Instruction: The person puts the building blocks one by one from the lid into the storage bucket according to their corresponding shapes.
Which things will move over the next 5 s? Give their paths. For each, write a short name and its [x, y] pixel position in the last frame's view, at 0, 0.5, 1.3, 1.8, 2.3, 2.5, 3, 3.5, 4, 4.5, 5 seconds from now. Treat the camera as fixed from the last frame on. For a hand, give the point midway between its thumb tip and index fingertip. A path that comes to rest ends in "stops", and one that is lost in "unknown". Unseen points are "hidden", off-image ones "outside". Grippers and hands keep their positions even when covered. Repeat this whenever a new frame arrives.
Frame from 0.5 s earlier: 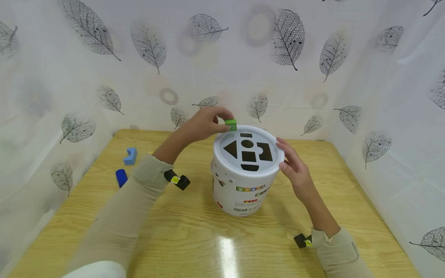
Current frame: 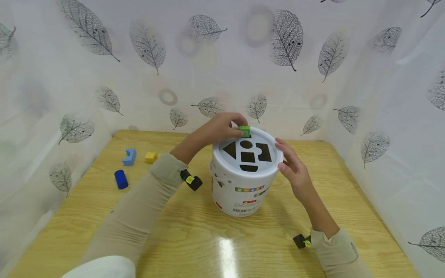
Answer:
left hand: [246, 131] [246, 132] [237, 131] [208, 132] [170, 135] [156, 137] [135, 145] [130, 152] [131, 155] [131, 156] [133, 149]

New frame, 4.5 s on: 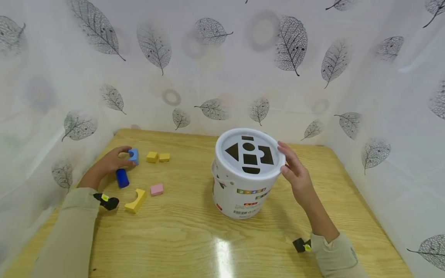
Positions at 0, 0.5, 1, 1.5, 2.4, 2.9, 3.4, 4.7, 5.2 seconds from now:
light blue arch block: [133, 156] [135, 150] [148, 145] [168, 143] [209, 131] [246, 139] [267, 148] [270, 154] [268, 155]
left hand: [133, 155] [135, 148] [147, 143] [167, 141] [207, 129] [245, 138] [267, 146] [267, 152] [263, 153]

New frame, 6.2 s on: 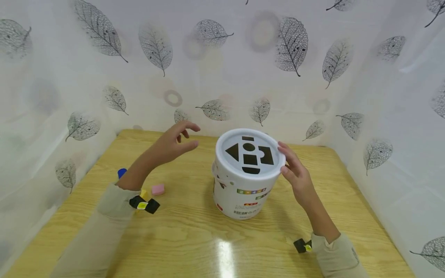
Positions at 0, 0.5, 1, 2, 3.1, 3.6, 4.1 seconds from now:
yellow half-round block: [167, 157] [167, 157] [167, 157] [167, 157] [171, 158] [172, 159] [175, 157]
left hand: [199, 137] [176, 147] [166, 151] [166, 155] [169, 160] [174, 159] [178, 156]

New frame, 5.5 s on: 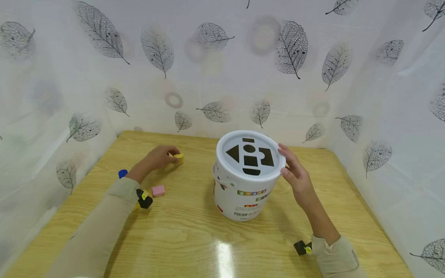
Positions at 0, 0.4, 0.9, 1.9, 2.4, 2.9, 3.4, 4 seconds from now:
yellow half-round block: [179, 158] [181, 150] [194, 140] [251, 164] [254, 168] [253, 168] hidden hidden
left hand: [179, 158] [182, 150] [194, 140] [249, 163] [252, 169] [251, 169] [241, 160] [185, 144]

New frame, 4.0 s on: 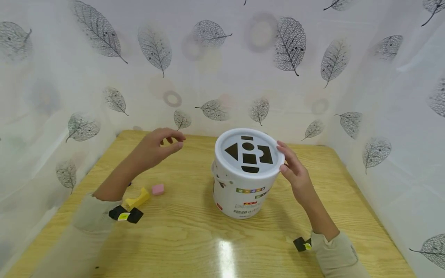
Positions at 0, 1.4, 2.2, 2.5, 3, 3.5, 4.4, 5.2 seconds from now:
yellow cube block: hidden [154, 157] [156, 160] [158, 157] [165, 151] [181, 143] [229, 145] [250, 156]
left hand: [184, 143] [154, 153] [157, 159] [158, 156] [167, 150] [183, 143] [232, 144] [252, 156]

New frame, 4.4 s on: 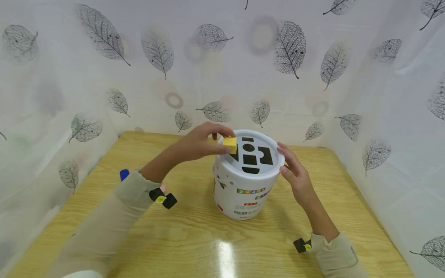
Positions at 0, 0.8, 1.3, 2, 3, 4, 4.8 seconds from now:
yellow cube block: [230, 145] [251, 157] [250, 157] hidden hidden hidden hidden
left hand: [232, 144] [253, 157] [250, 158] [232, 154] [150, 177] [141, 195] [145, 198]

